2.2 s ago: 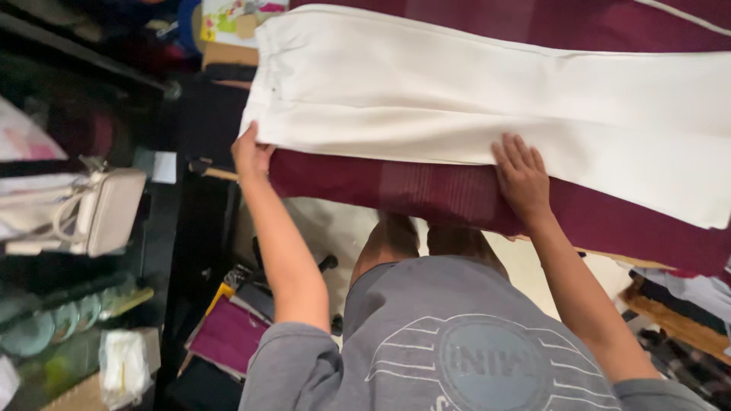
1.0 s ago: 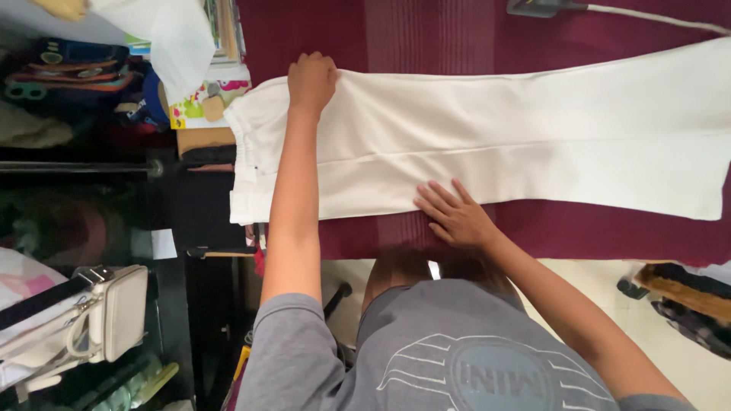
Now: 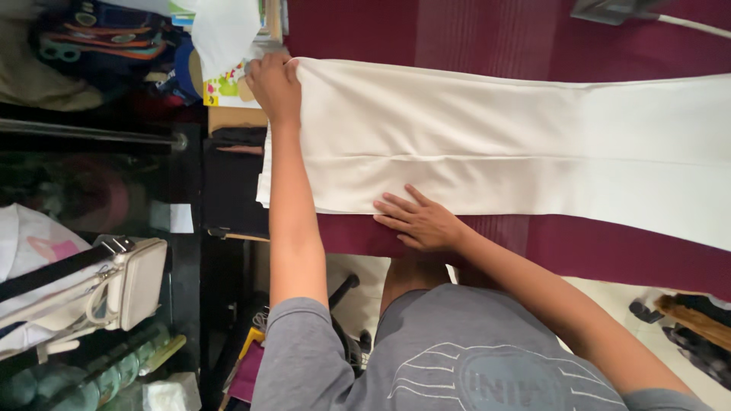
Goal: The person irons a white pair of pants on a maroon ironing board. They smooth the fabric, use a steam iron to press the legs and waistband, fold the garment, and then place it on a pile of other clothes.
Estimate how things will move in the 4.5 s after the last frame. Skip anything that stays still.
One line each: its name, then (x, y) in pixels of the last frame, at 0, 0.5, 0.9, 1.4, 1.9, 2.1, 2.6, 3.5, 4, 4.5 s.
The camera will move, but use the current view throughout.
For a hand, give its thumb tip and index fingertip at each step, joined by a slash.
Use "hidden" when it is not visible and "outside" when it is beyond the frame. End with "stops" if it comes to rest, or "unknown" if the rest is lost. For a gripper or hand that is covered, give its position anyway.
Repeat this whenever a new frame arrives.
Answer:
white pants: (537, 148) (516, 148) (520, 145) (531, 151) (529, 144) (533, 149) (538, 153) (539, 151) (497, 142) (498, 144)
left hand: (294, 62)/(290, 63) (405, 147)/(388, 114) (393, 138)/(390, 113) (523, 96)/(526, 83) (531, 96)/(529, 91) (531, 93)/(526, 93) (523, 94)/(517, 95) (520, 158)/(524, 129) (547, 195)/(552, 146) (536, 198)/(552, 156)
right hand: (401, 238)/(376, 216) (411, 198)/(409, 163) (421, 173)/(423, 140) (620, 170)/(643, 145) outside outside outside outside outside (725, 220)/outside

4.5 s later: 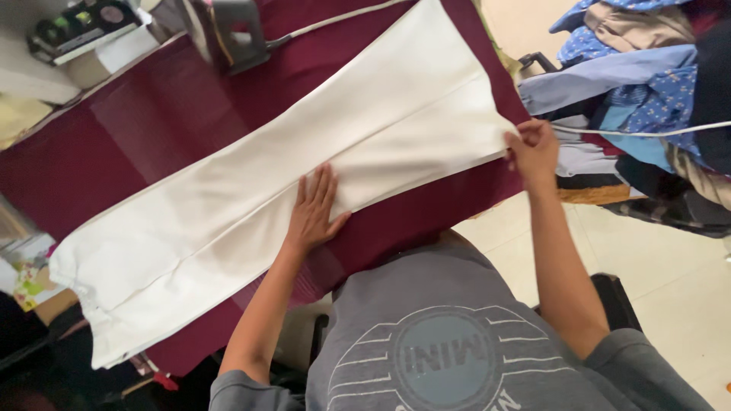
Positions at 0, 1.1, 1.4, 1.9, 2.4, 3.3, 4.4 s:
white pants: (291, 185) (299, 175) (312, 161) (321, 164) (310, 175) (323, 193) (323, 193)
gray and silver steam iron: (226, 34) (226, 34) (226, 34) (226, 34) (226, 34) (226, 34) (186, 162)
left hand: (350, 211)/(334, 172) (397, 32)/(421, 12) (414, 12)/(430, 9) (419, 17)/(420, 9) (396, 81)/(397, 44) (338, 210)/(309, 190) (194, 287)/(151, 289)
right hand: (506, 135)/(520, 129) (469, 143)/(480, 130) (451, 160)/(443, 150) (490, 166)/(483, 150) (473, 141)/(488, 111) (375, 68)/(382, 21) (221, 143)/(230, 110)

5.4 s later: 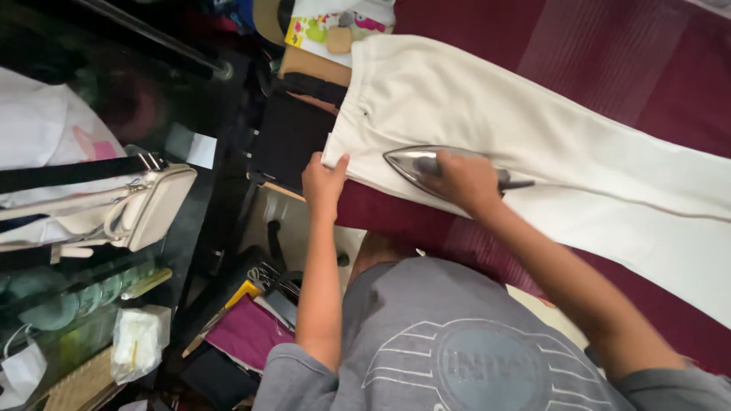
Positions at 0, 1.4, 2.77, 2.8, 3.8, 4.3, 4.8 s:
white pants: (554, 180) (552, 186) (534, 183) (538, 180) (573, 206) stops
gray and silver steam iron: (440, 174) (388, 174) (478, 200) (489, 204) (559, 248) (482, 229) (463, 228)
left hand: (348, 155)/(332, 161) (333, 175)/(328, 182) (306, 169)/(303, 178) (306, 170)/(303, 178) (310, 178)/(312, 183) (314, 177)/(316, 180) (315, 174)/(316, 177)
right hand: (419, 175)/(444, 164) (388, 174)/(410, 170) (468, 204)/(493, 198) (479, 208)/(505, 204) (529, 241)/(556, 239) (450, 214)/(471, 208) (432, 219)/(452, 209)

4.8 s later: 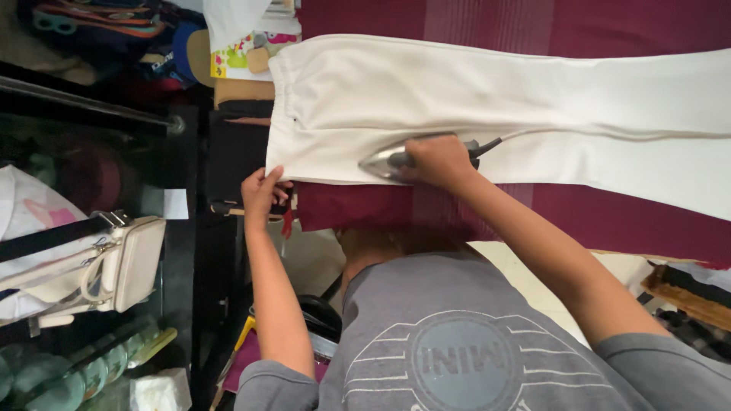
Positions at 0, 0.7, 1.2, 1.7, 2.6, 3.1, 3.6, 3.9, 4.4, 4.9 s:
gray and silver steam iron: (417, 161) (365, 156) (356, 152) (507, 158) (488, 89) (492, 63) (492, 37) (452, 76) (439, 82) (433, 59)
left hand: (280, 167)/(283, 171) (286, 169)/(288, 172) (279, 172)/(282, 175) (274, 171)/(278, 175) (437, 164)/(441, 154) (443, 175)/(446, 166) (451, 173)/(450, 167) (425, 146)/(390, 121) (424, 145)/(385, 123) (361, 133)/(342, 110)
right hand: (399, 175)/(416, 159) (352, 162)/(361, 147) (341, 156)/(353, 143) (488, 166)/(510, 154) (474, 92)/(493, 72) (474, 69)/(497, 53) (474, 37)/(495, 17) (438, 87)/(451, 60) (431, 94)/(441, 75) (419, 67)/(436, 47)

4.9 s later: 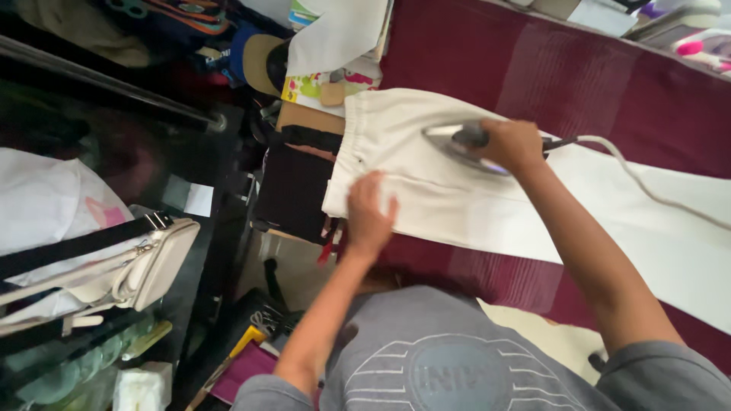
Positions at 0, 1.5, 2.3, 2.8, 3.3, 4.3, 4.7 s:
white pants: (548, 203) (532, 212) (529, 204) (524, 206) (530, 206) (594, 238) (594, 238)
gray and silver steam iron: (477, 144) (412, 137) (404, 158) (400, 145) (507, 159) (565, 214) (587, 202)
left hand: (394, 198)/(382, 174) (335, 136)/(332, 141) (326, 133)/(325, 141) (322, 133)/(324, 136) (319, 131)/(321, 134) (470, 177)/(476, 141) (474, 167)/(472, 128)
right hand: (463, 148)/(483, 133) (399, 138)/(417, 135) (392, 166)/(405, 156) (388, 152)/(400, 141) (490, 159)/(512, 154) (548, 220)/(571, 215) (570, 206)/(596, 204)

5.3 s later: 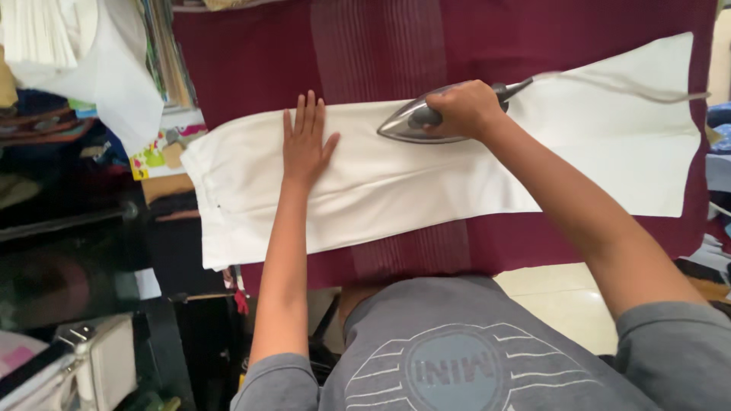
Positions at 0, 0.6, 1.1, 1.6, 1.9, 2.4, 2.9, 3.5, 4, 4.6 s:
white pants: (445, 160) (445, 160) (445, 160) (445, 160) (445, 160) (445, 160) (464, 152) (470, 152) stops
gray and silver steam iron: (436, 118) (428, 140) (421, 119) (415, 138) (415, 134) (515, 127) (505, 105) (482, 114) (443, 125) (409, 140)
left hand: (338, 133)/(317, 100) (396, 237)/(386, 209) (393, 229)/(393, 221) (393, 231)/(391, 224) (394, 231)/(391, 224) (390, 189)/(381, 180) (389, 96)/(381, 98) (391, 98)/(381, 102) (387, 96)/(375, 101) (384, 95)/(372, 99)
right hand: (424, 123)/(441, 108) (415, 159)/(425, 139) (408, 124)/(423, 107) (400, 147)/(416, 129) (403, 145)/(417, 125) (501, 138)/(509, 117) (494, 109)/(516, 99) (469, 126)/(486, 110) (431, 140)/(443, 127) (397, 158)/(404, 143)

